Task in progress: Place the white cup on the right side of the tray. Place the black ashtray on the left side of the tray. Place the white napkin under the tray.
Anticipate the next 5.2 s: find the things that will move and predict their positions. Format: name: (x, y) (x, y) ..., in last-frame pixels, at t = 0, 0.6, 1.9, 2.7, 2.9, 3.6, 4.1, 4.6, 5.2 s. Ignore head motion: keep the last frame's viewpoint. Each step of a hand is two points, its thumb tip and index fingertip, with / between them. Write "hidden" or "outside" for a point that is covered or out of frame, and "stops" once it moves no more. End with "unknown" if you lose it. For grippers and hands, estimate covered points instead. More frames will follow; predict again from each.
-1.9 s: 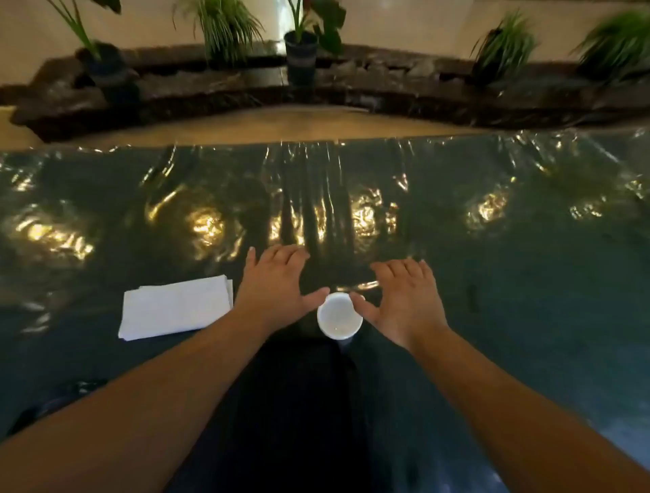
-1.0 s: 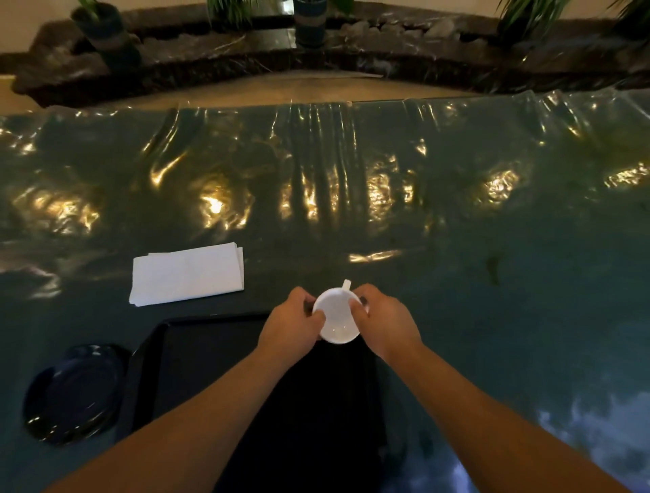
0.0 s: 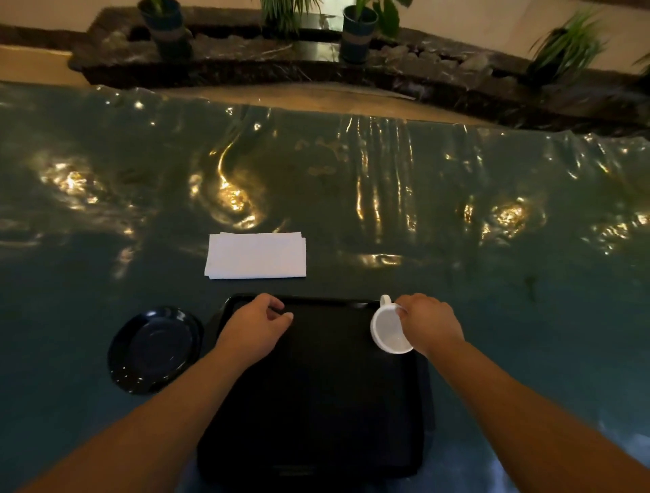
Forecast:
round black ashtray: (155, 349) (155, 349) (163, 347) (271, 336) (269, 334) (275, 342) stops
folded white napkin: (256, 255) (256, 255) (256, 255) (256, 255) (256, 255) (259, 255) (262, 261) (320, 341) (320, 426)
left hand: (290, 310)/(282, 306) (378, 336)/(366, 317) (137, 364)/(111, 347) (247, 343)/(228, 319) (230, 328)/(218, 317) (215, 256)/(214, 264) (230, 271)/(225, 277) (280, 349)/(291, 351) (283, 426)/(277, 419)
right hand: (403, 309)/(401, 311) (416, 314)/(412, 315) (163, 339)/(186, 297) (288, 328)/(289, 312) (291, 323)/(291, 306) (298, 251)/(298, 257) (278, 253)/(278, 252) (340, 358)/(325, 332) (368, 437)/(366, 421)

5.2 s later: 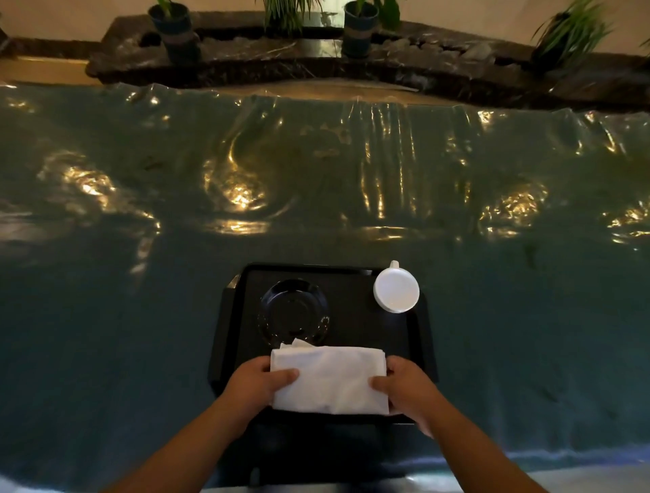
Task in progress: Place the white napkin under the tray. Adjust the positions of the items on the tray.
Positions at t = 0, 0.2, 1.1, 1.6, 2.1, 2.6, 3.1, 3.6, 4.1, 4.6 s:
round black ashtray: (295, 313) (295, 313) (295, 313) (274, 294) (272, 295) (280, 293) (292, 292) (304, 290) (316, 289) (329, 288)
folded white napkin: (329, 379) (332, 383) (325, 396) stops
left hand: (295, 373)/(289, 368) (293, 375)/(277, 379) (305, 358)/(295, 318) (272, 320)/(273, 302) (272, 326)/(269, 287) (277, 325)/(275, 285) (290, 325)/(287, 285) (299, 325)/(298, 286) (311, 324)/(311, 285) (320, 325)/(319, 287)
right hand: (373, 383)/(371, 371) (375, 384)/(377, 375) (325, 347)/(308, 317) (283, 322)/(273, 291) (283, 324)/(270, 292) (288, 323)/(275, 291) (300, 325)/(287, 294) (310, 325)/(298, 292) (321, 324)/(310, 293) (332, 322)/(321, 290)

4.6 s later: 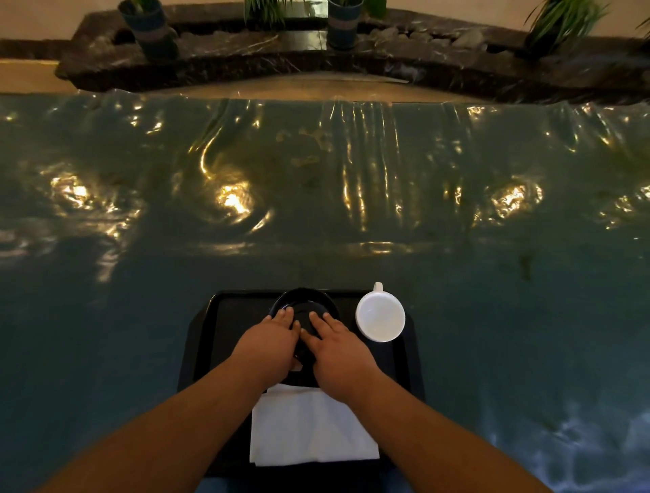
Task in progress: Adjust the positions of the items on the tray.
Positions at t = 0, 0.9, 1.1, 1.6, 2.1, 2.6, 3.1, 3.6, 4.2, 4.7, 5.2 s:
white cup: (380, 316) (380, 316) (379, 316) (379, 315) (380, 315) (381, 314) (381, 315) (381, 313) (382, 312) (369, 308) (331, 304)
round black ashtray: (305, 322) (302, 318) (302, 318) (302, 318) (302, 318) (302, 318) (302, 318) (302, 318) (302, 318) (296, 324) (272, 325)
left hand: (299, 359)/(298, 315) (299, 337)/(294, 321) (349, 297)/(336, 294) (367, 315)/(358, 319) (376, 294)/(370, 273) (373, 318)/(353, 310) (367, 299)/(362, 301) (374, 320)/(355, 307) (369, 303)/(355, 312) (320, 361)/(308, 313) (286, 372)/(288, 318)
right hand: (311, 356)/(298, 321) (317, 335)/(303, 315) (395, 310)/(398, 297) (398, 306)/(402, 312) (400, 320)/(406, 321) (396, 297)/(408, 309) (402, 316)/(405, 318) (395, 292)/(406, 307) (404, 303)/(402, 306) (351, 326)/(366, 280) (309, 323)/(327, 280)

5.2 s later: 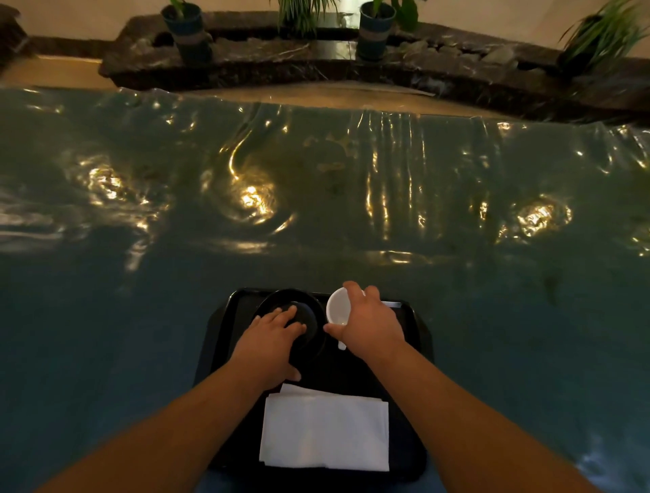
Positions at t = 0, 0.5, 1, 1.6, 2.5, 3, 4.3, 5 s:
folded white napkin: (325, 430) (325, 430) (324, 428) (319, 422) (302, 403) (297, 397) stops
left hand: (299, 373)/(304, 320) (290, 374)/(299, 321) (300, 409)/(300, 399) (279, 436)/(285, 413) (257, 412)/(266, 392) (247, 404)/(260, 381) (291, 367)/(287, 321) (266, 392)/(259, 385)
right hand: (325, 326)/(346, 285) (320, 325)/(342, 284) (357, 393)/(353, 380) (357, 447)/(350, 426) (336, 418)/(329, 398) (332, 410)/(325, 392) (323, 330)/(335, 281) (333, 377)/(327, 353)

